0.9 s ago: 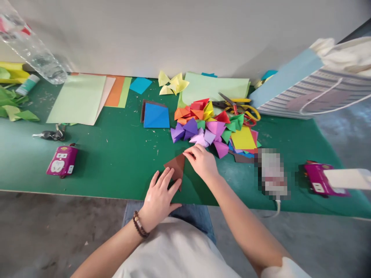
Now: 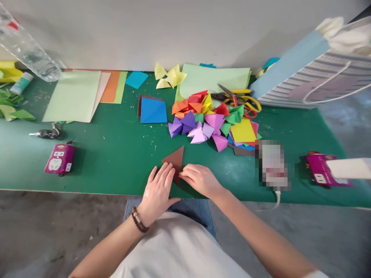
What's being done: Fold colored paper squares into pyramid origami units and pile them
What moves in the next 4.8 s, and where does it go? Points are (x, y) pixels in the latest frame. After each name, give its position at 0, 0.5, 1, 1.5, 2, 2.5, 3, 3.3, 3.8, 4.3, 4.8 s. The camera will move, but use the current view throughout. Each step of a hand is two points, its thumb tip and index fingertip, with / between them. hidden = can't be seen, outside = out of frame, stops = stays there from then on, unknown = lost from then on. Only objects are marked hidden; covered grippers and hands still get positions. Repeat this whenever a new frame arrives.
brown folded paper: (176, 162) (176, 164) (165, 170) (177, 174) (175, 169) (175, 167) (174, 169) stops
left hand: (180, 198)/(175, 169) (183, 202)/(178, 175) (169, 185)/(165, 168) (178, 201)/(173, 181) (175, 198)/(172, 179) (178, 194)/(175, 178) (173, 196)/(171, 178) (174, 199)/(173, 179) (177, 201)/(172, 180) (176, 202)/(172, 180) (173, 201)/(172, 180)
right hand: (180, 175)/(181, 178) (186, 176)/(180, 169) (182, 171)/(170, 163) (190, 180)/(182, 181) (177, 162)/(182, 165) (175, 163)/(183, 165) stops

